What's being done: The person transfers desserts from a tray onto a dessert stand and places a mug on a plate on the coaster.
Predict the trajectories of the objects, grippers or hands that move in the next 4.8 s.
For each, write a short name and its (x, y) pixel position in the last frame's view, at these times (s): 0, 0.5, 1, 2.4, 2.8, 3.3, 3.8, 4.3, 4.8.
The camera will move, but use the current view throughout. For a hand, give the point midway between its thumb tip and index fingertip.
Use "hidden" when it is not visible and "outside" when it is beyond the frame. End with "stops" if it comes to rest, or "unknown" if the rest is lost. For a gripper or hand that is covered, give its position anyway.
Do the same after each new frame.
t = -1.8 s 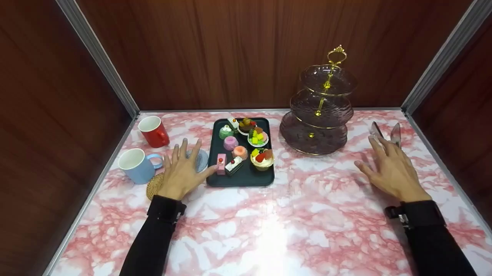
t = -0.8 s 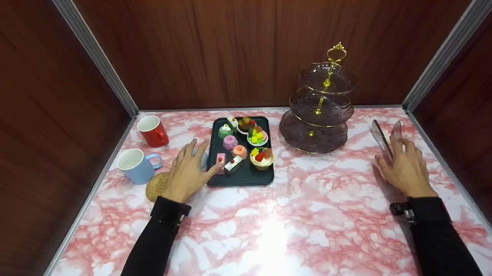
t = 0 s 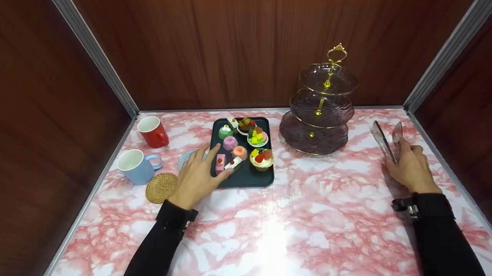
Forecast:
metal serving tongs: (389, 144) (389, 143) (388, 142) (380, 143) (373, 145) (362, 149) (352, 153) (342, 157) (330, 160)
left hand: (228, 155) (235, 159) (241, 163) (241, 162) (235, 160) (226, 154) (217, 153) (214, 156) (212, 160)
right hand: (394, 144) (393, 143) (394, 143) (392, 145) (385, 147) (373, 151) (365, 154) (355, 157) (341, 159)

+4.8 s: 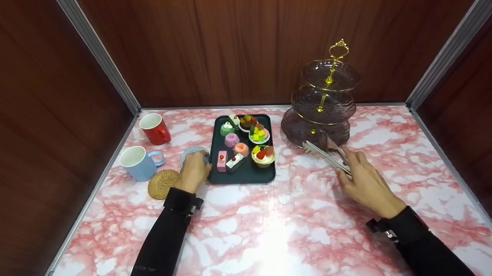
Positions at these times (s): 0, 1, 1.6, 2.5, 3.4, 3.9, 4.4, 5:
metal serving tongs: (331, 156) (301, 163) (293, 162) (286, 162) (286, 163) (286, 161) (293, 156) (303, 143)
cream cupcake with strawberry: (263, 156) (263, 156) (263, 156) (263, 156) (262, 155) (263, 153) (268, 145) (281, 131)
right hand: (342, 156) (312, 164) (307, 165) (298, 165) (297, 168) (298, 167) (304, 161) (315, 148)

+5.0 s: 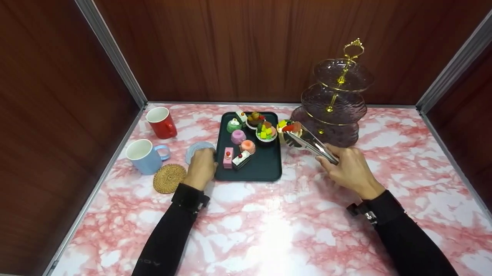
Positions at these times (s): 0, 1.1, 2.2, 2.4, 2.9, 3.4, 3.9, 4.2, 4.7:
metal serving tongs: (311, 143) (319, 136) (319, 134) (319, 134) (320, 135) (321, 139) (316, 140) (308, 142) (295, 143)
cream cupcake with strawberry: (290, 130) (303, 121) stops
right hand: (324, 148) (329, 144) (331, 142) (332, 142) (334, 144) (336, 148) (327, 145) (319, 144) (307, 145)

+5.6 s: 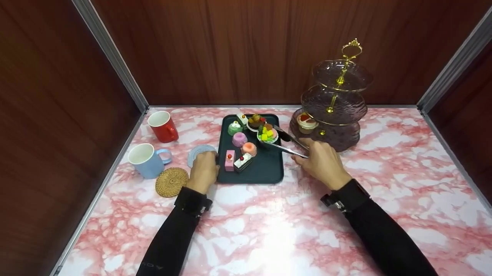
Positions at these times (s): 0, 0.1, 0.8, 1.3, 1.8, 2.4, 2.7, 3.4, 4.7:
metal serving tongs: (288, 143) (286, 143) (286, 144) (289, 146) (293, 147) (309, 149) (320, 150) (339, 151) (362, 145)
tart with green and yellow fruit cubes: (268, 134) (268, 134) (267, 135) (268, 135) (270, 136) (285, 133) (295, 132) (314, 132) (343, 130)
right hand: (301, 146) (301, 148) (298, 148) (299, 150) (305, 150) (321, 152) (333, 152) (350, 153) (371, 148)

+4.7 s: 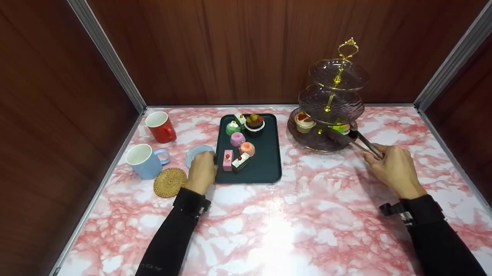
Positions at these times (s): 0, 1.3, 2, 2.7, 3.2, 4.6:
metal serving tongs: (359, 143) (360, 139) (364, 143) (361, 142) (349, 143) (317, 143)
right hand: (369, 146) (366, 140) (372, 144) (369, 146) (363, 149) (331, 148)

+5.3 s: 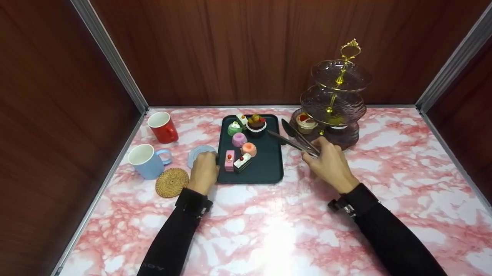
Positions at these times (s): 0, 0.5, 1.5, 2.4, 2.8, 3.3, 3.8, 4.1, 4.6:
metal serving tongs: (295, 140) (289, 139) (275, 136) (273, 136) (276, 137) (282, 137) (294, 140) (302, 144) (319, 149)
chocolate cupcake with fruit: (256, 124) (256, 124) (256, 124) (257, 123) (259, 124) (263, 123) (271, 125) (280, 127) (296, 131)
right hand: (311, 146) (302, 145) (290, 142) (286, 141) (289, 142) (295, 143) (306, 147) (316, 151) (331, 155)

